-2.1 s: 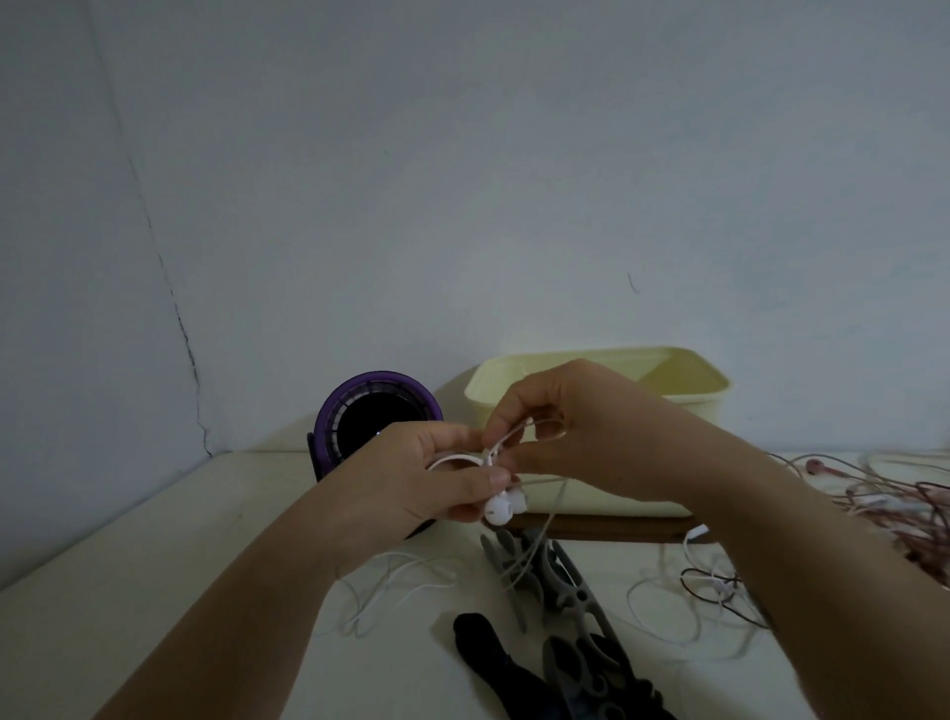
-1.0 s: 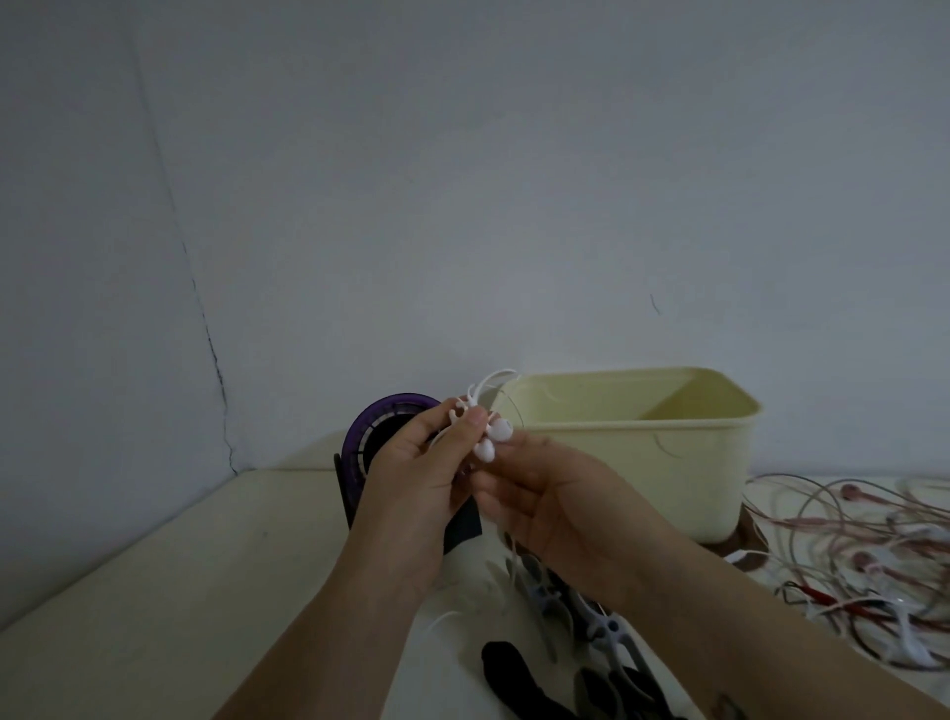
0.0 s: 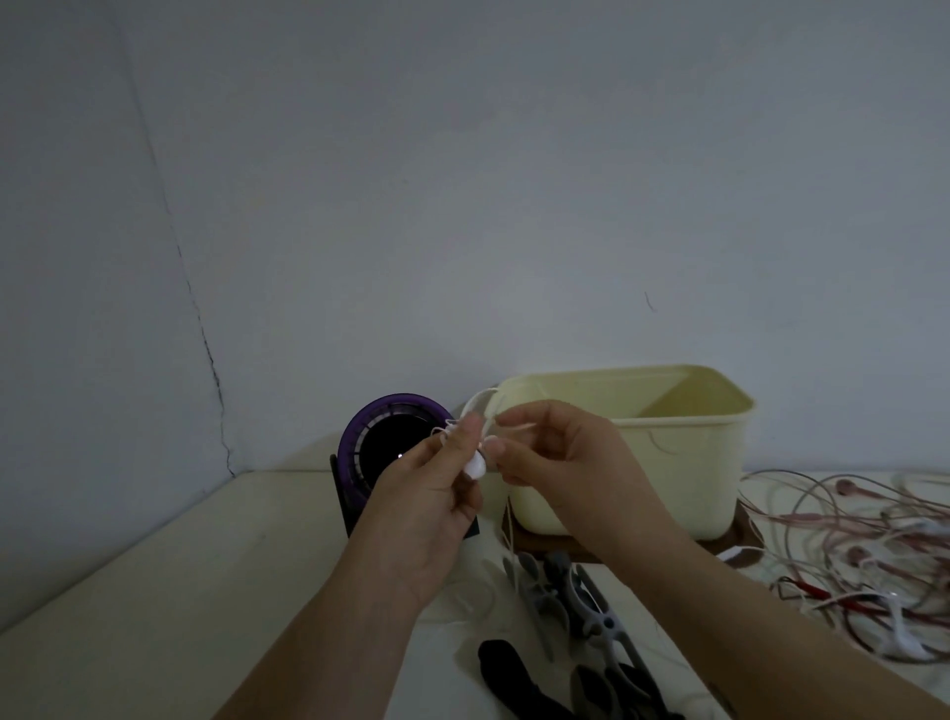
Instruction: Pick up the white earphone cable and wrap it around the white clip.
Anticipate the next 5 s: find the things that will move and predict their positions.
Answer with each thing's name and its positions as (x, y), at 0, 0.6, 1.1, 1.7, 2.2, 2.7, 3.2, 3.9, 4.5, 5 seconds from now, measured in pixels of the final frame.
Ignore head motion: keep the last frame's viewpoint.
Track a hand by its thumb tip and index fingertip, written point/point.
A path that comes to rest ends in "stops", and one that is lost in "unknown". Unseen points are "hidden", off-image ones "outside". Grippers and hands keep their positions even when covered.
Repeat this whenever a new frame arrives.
white wired earphones: (475, 463) (489, 432) (491, 434) (502, 428) (502, 430) (526, 469) (540, 624) (533, 599) (512, 535) (488, 488)
white plastic clip: (466, 425) (470, 422) (470, 420) (488, 419) (482, 420) (505, 451) (550, 584) (545, 563) (510, 498) (484, 458)
left hand: (480, 416)/(493, 430) (474, 409)/(504, 420) (478, 406)/(507, 420) (492, 419)/(518, 421) (485, 419)/(506, 420) (505, 446)/(534, 460) (550, 589)/(559, 578) (554, 583)/(534, 496) (525, 525)/(515, 445) (494, 462)/(494, 445)
right hand: (483, 443)/(490, 426) (470, 453)/(480, 424) (472, 449)/(475, 436) (496, 427)/(499, 426) (485, 431)/(487, 432) (569, 369)/(549, 364) (502, 490)/(469, 515) (524, 492)/(526, 489) (520, 503)/(513, 511) (492, 466)/(497, 487)

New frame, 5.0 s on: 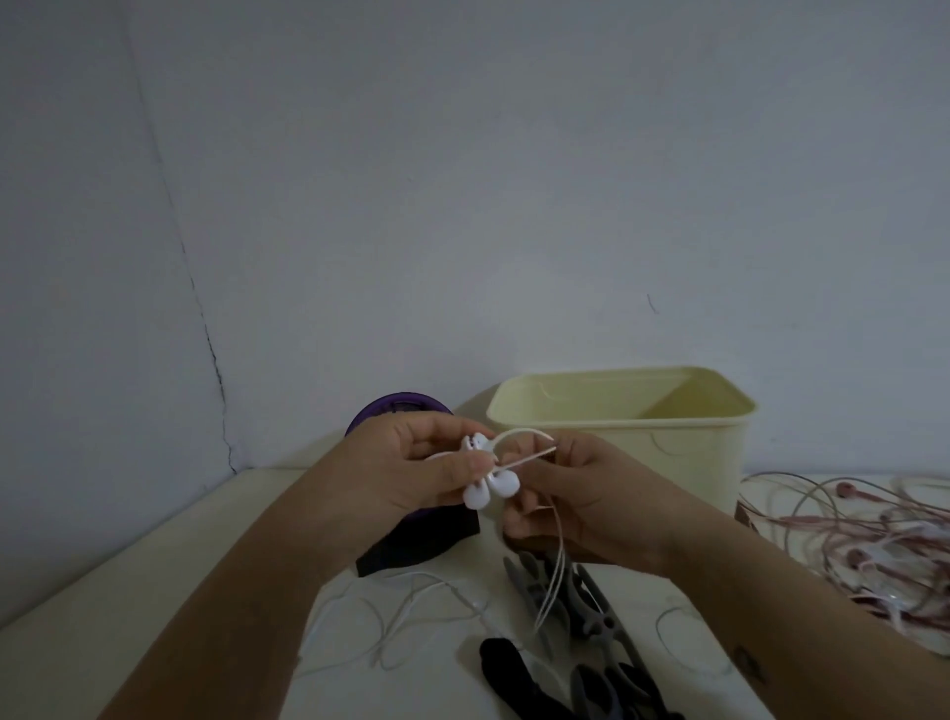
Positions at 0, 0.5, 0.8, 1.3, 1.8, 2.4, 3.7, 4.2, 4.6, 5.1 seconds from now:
white wired earphones: (491, 487) (493, 420) (504, 414) (501, 402) (509, 404) (513, 408) (496, 445) (574, 484) (509, 406) (452, 399)
white plastic clip: (487, 457) (476, 417) (483, 414) (480, 405) (487, 402) (486, 415) (478, 437) (552, 465) (490, 406) (438, 407)
left hand: (497, 462)/(497, 445) (463, 408)/(484, 403) (474, 401)/(488, 395) (469, 397)/(481, 382) (481, 403)/(489, 385) (489, 419)/(495, 390) (488, 439)/(477, 416) (563, 482)/(564, 445) (505, 412)/(519, 394) (431, 405)/(443, 397)
right hand: (494, 465)/(500, 486) (486, 433)/(488, 407) (496, 422)/(501, 403) (491, 412)/(502, 394) (494, 416)/(487, 419) (502, 420)/(496, 429) (513, 410)/(519, 442) (567, 367)/(583, 391) (522, 410)/(532, 448) (477, 472)/(516, 507)

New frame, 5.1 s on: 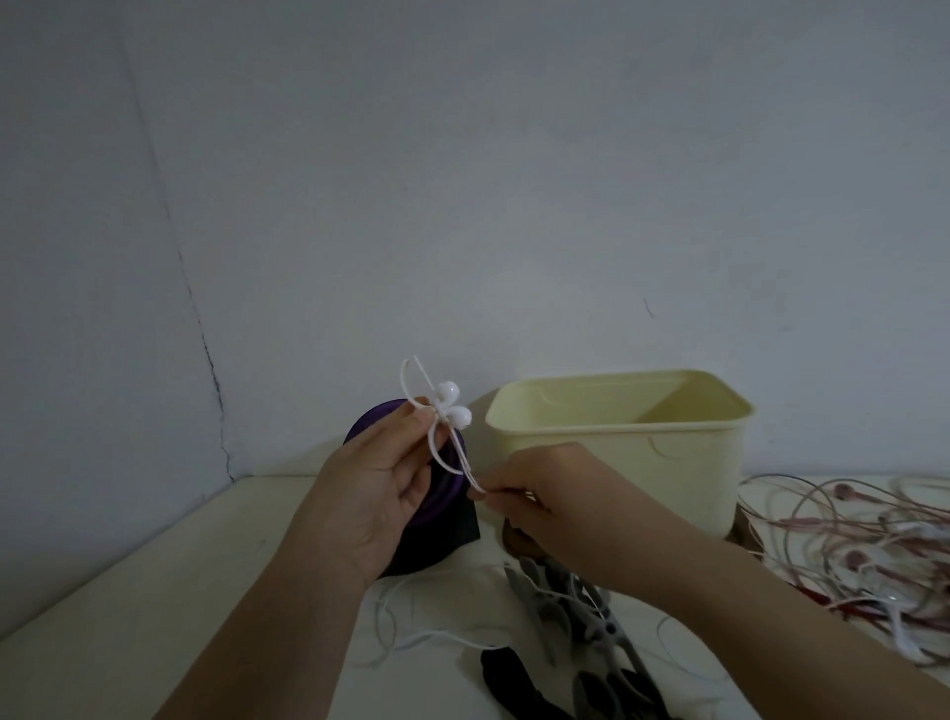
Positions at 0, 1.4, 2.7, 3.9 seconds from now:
white wired earphones: (451, 405) (466, 396) (526, 397) (586, 475)
white plastic clip: (438, 414) (449, 406) (507, 405) (562, 464)
left hand: (431, 412)/(442, 403) (442, 405)/(454, 379) (498, 414)/(524, 375) (577, 474)/(576, 441)
right hand: (478, 479)/(517, 513) (484, 465)/(489, 489) (523, 411)/(533, 456) (561, 364)/(572, 384)

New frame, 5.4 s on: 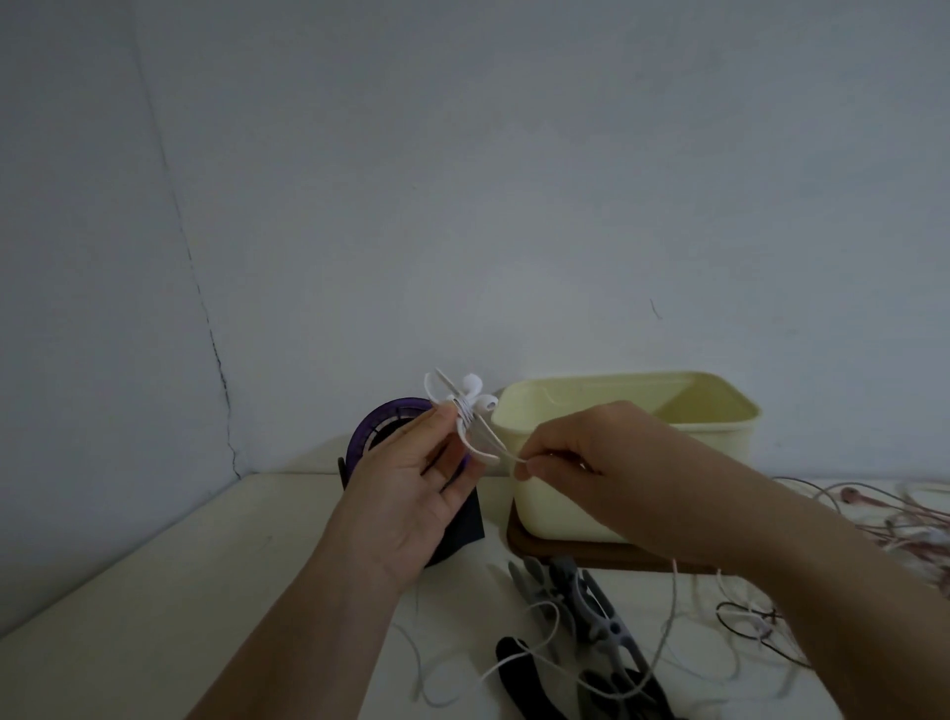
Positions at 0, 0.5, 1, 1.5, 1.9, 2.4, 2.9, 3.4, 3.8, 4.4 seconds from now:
white wired earphones: (475, 396) (558, 474) (583, 487) (473, 393) (497, 435) (575, 495) (599, 506) (597, 494) (482, 385) (504, 421)
white plastic clip: (462, 411) (537, 468) (560, 473) (460, 408) (482, 428) (554, 487) (575, 499) (575, 480) (468, 398) (487, 423)
left hand: (458, 408)/(474, 402) (539, 476)/(537, 444) (568, 485)/(566, 445) (465, 408)/(483, 389) (486, 432)/(483, 413) (561, 497)/(563, 460) (582, 505)/(585, 474) (566, 491)/(588, 447) (459, 398)/(477, 375) (486, 426)/(492, 410)
right hand: (515, 446)/(507, 474) (556, 389)/(578, 407) (574, 385)/(583, 416) (496, 462)/(494, 485) (495, 458)/(528, 508) (552, 436)/(588, 424) (528, 428)/(560, 423) (588, 404)/(590, 417) (499, 460)/(489, 485) (503, 441)/(499, 465)

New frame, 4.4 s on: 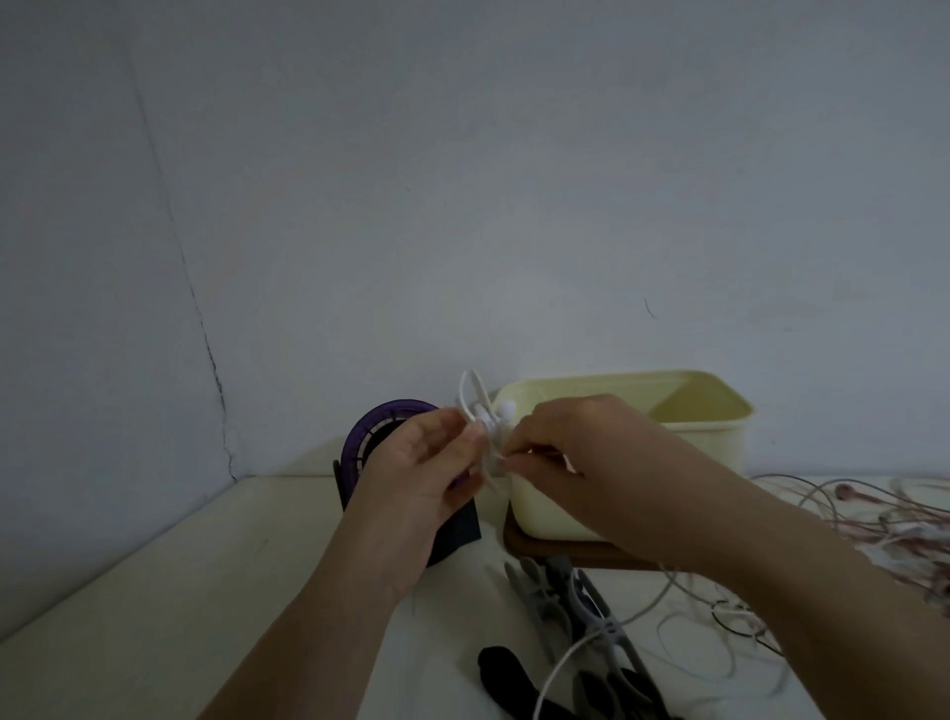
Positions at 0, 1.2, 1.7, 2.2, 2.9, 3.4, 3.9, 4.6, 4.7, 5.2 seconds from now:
white wired earphones: (497, 422) (582, 442) (469, 401) (545, 473) (561, 505) (515, 451) (556, 572) (553, 562) (556, 562) (584, 562)
white plastic clip: (481, 425) (558, 442) (455, 410) (529, 465) (541, 490) (504, 461) (534, 559) (529, 564) (532, 562) (560, 554)
left hand: (480, 427)/(485, 411) (562, 452)/(561, 419) (447, 413)/(453, 394) (530, 473)/(529, 443) (534, 504)/(545, 459) (501, 457)/(516, 440) (539, 549)/(532, 528) (531, 553)/(542, 530) (532, 553)/(542, 530) (553, 564)/(556, 514)
right hand: (496, 442)/(493, 466) (532, 436)/(538, 453) (500, 452)/(508, 480) (543, 412)/(560, 417) (563, 434)/(577, 467) (539, 533)/(547, 561) (535, 526)/(558, 543) (527, 530)/(553, 526) (522, 530)/(548, 530) (576, 502)/(588, 489)

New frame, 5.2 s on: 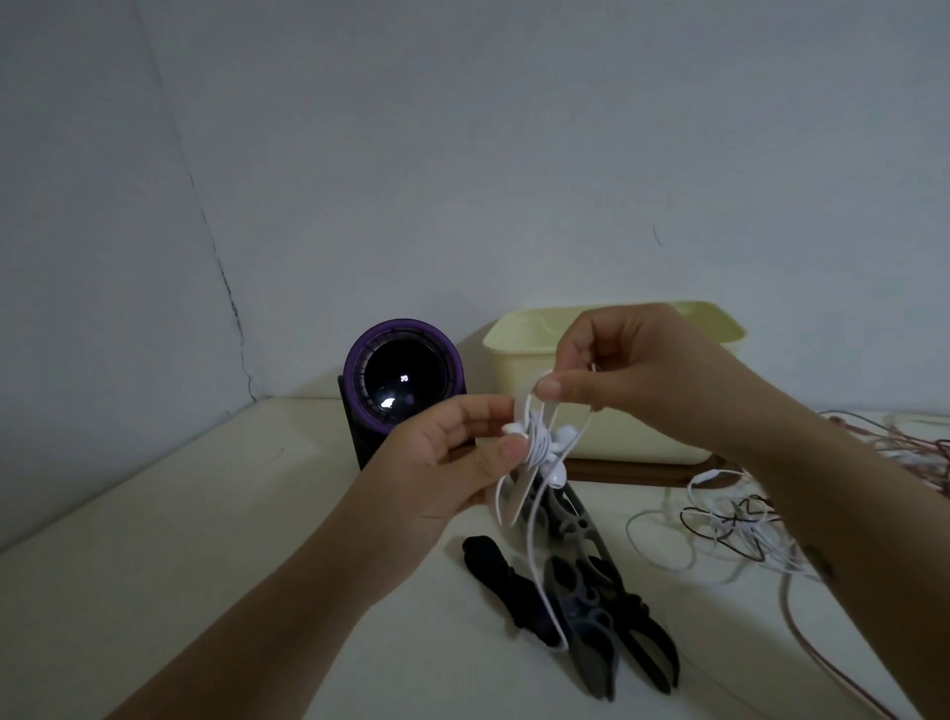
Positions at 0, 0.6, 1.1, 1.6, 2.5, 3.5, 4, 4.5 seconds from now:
white wired earphones: (549, 450) (537, 420) (438, 369) (456, 386) (522, 448) (470, 387) (472, 409) (475, 388)
white plastic clip: (528, 444) (519, 415) (428, 380) (443, 395) (507, 444) (460, 396) (458, 414) (465, 403)
left hand: (520, 448)/(530, 412) (513, 422)/(529, 390) (421, 383)/(452, 354) (436, 391)/(469, 371) (503, 451)/(510, 424) (450, 400)/(487, 366) (454, 418)/(469, 401) (453, 398)/(493, 378)
right hand: (542, 392)/(560, 388) (512, 408)/(504, 414) (473, 466)/(518, 498) (455, 461)/(481, 497) (535, 358)/(547, 379) (489, 427)/(525, 465) (486, 460)/(528, 486) (519, 472)/(545, 504)

